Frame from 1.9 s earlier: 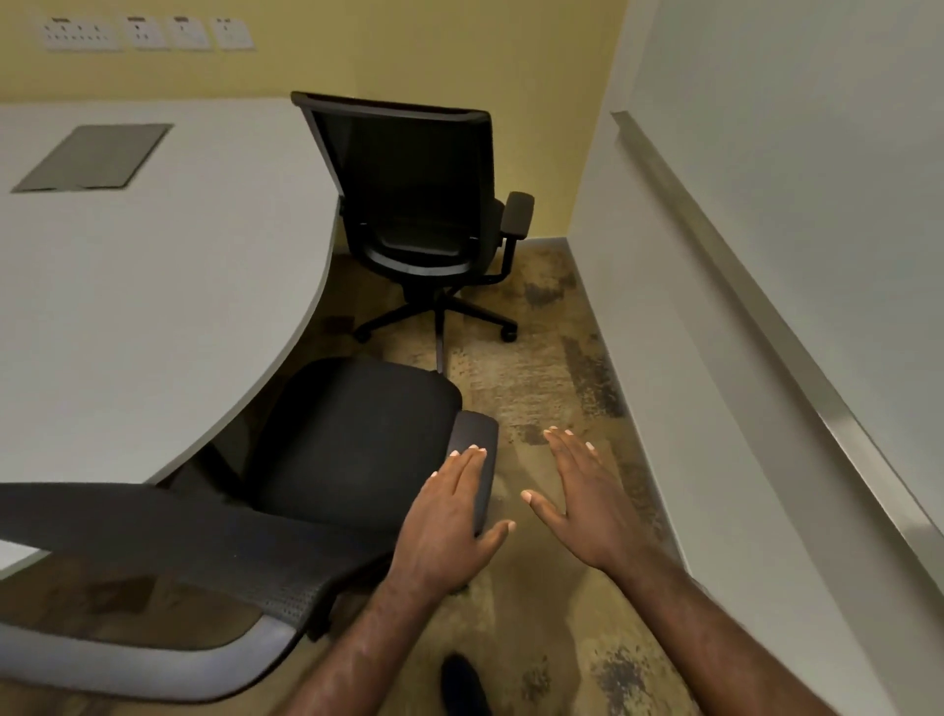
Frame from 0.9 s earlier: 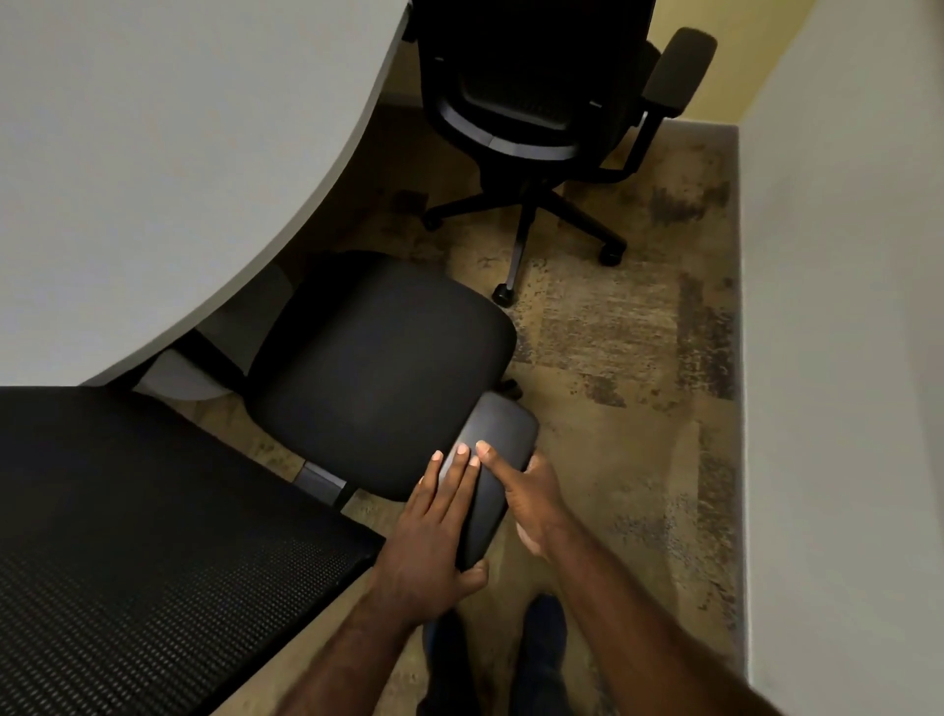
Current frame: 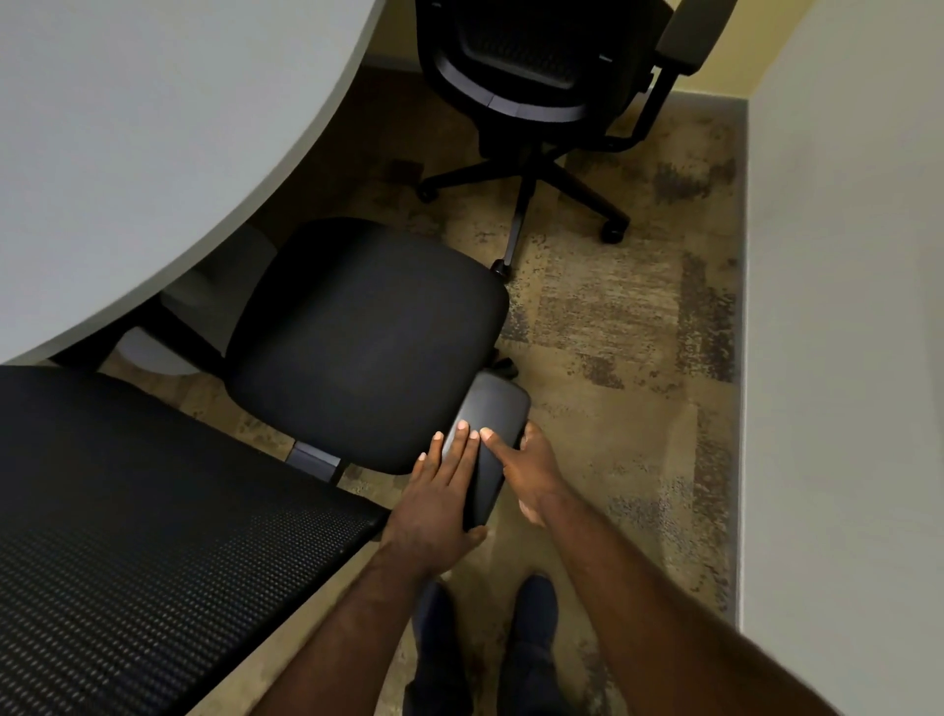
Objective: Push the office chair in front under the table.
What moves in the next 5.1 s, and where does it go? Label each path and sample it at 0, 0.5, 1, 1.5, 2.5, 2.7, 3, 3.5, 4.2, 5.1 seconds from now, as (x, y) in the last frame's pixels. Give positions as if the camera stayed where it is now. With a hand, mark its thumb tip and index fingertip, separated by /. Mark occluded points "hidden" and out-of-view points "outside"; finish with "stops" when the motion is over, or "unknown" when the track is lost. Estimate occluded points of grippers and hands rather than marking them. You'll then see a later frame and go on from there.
black office chair: (313, 410) (305, 417) (181, 511) (181, 511) (138, 531) (137, 531) (196, 574) (282, 527) (255, 397) (242, 292)
left hand: (491, 525)/(470, 427) (488, 522)/(457, 426) (458, 522)/(407, 375) outside outside outside outside outside outside outside
right hand: (481, 429)/(500, 423) (498, 438)/(525, 407) (444, 412)/(460, 356) outside outside outside outside (356, 662)/(389, 670) (314, 253)/(313, 238) (275, 69)/(269, 38)

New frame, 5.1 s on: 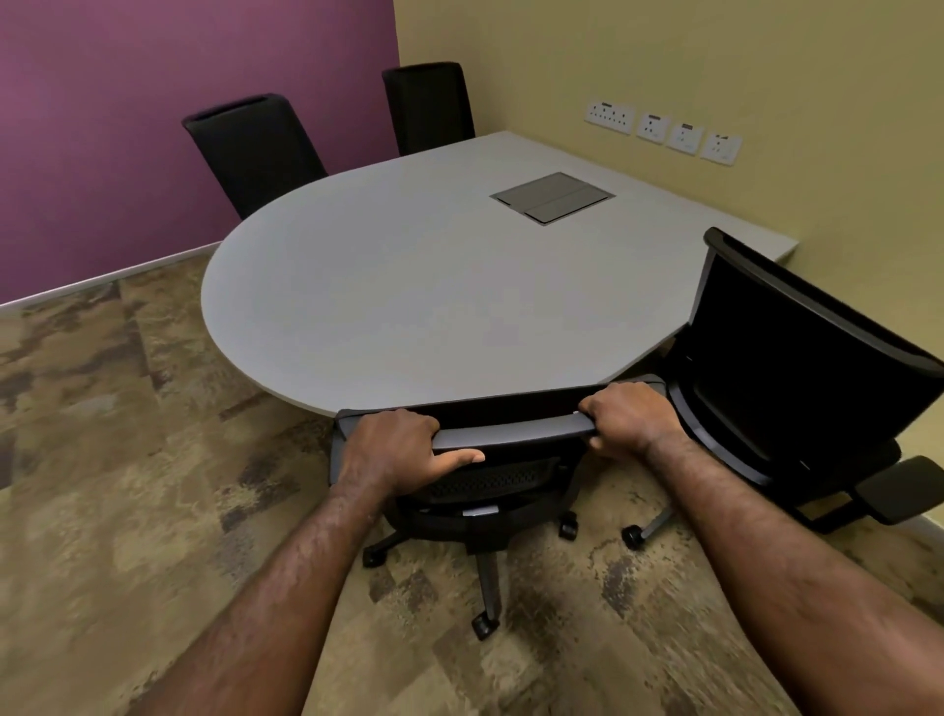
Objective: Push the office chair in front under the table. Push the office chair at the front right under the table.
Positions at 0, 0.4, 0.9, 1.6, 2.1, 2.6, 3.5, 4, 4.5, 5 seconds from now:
black office chair: (487, 475) (489, 459) (476, 440) (475, 445) (523, 443) stops
black office chair: (789, 406) (789, 406) (789, 406) (789, 406) (789, 406) (789, 406) (789, 406) (778, 384) (776, 391) (790, 411)
left hand: (483, 452)/(419, 452) (490, 423)/(431, 426) (470, 392)/(414, 397) (469, 397)/(419, 397) (540, 363)/(521, 304) (775, 361)/(762, 264) (911, 344)/(886, 282) (826, 304)/(810, 272) (816, 311)/(782, 296) (902, 374)/(854, 352)
right hand: (590, 438)/(596, 426) (587, 412)/(594, 401) (563, 384)/(569, 376) (554, 393)/(559, 370) (655, 379)/(715, 300) (932, 402)/outside outside (853, 329)/(881, 299) (841, 350)/(874, 354) outside

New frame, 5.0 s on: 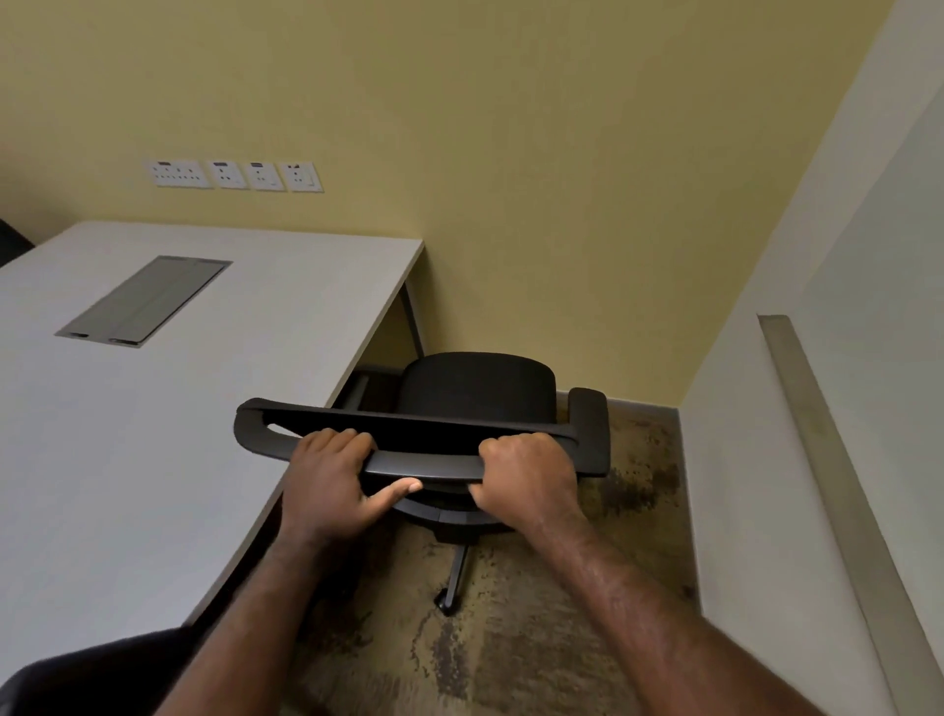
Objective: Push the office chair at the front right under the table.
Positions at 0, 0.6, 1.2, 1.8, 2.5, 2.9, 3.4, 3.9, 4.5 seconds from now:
black office chair: (450, 450) (474, 489) (474, 476) (465, 414) (446, 368) (439, 352) (428, 337) (424, 335) (432, 331)
left hand: (415, 475)/(368, 467) (481, 536)/(428, 526) (452, 509)/(407, 510) (476, 409)/(439, 425) (476, 326)/(450, 349) (470, 299)/(449, 320) (454, 273)/(437, 295) (456, 260)/(444, 282) (465, 252)/(451, 282)
right hand: (467, 479)/(492, 470) (564, 548)/(583, 528) (592, 503)/(598, 476) (573, 370)/(575, 359) (540, 298)/(536, 286) (520, 271)/(511, 261) (494, 252)/(484, 239) (488, 241)/(476, 228) (485, 234)/(477, 221)

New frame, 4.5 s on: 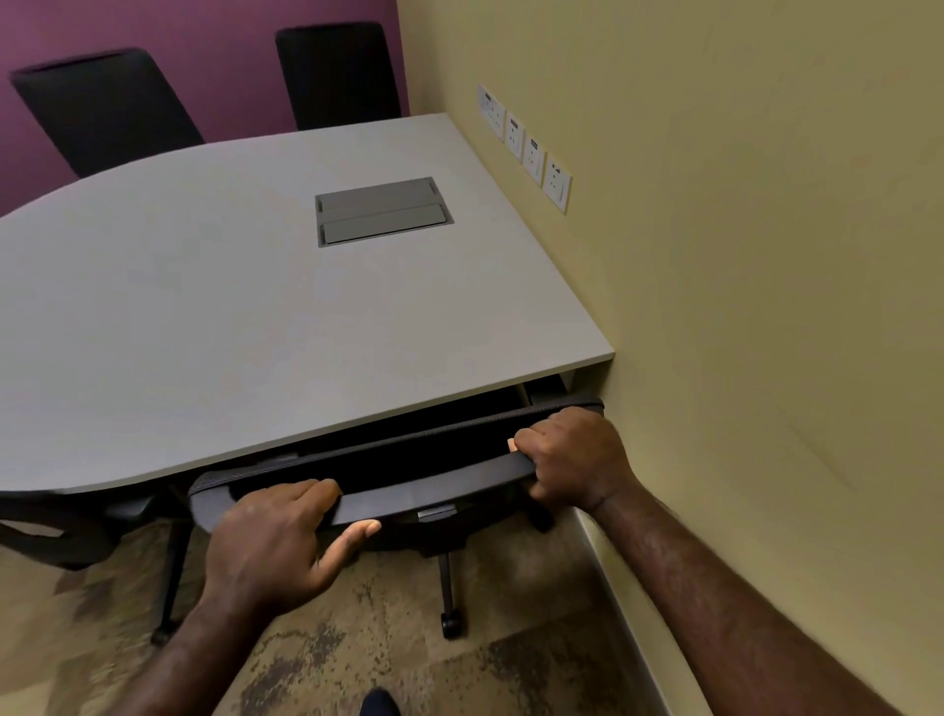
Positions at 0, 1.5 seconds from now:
black office chair: (420, 487) (375, 416)
left hand: (369, 515)/(323, 526) (341, 416)/(299, 429)
right hand: (538, 482)/(535, 456) (493, 401)/(487, 380)

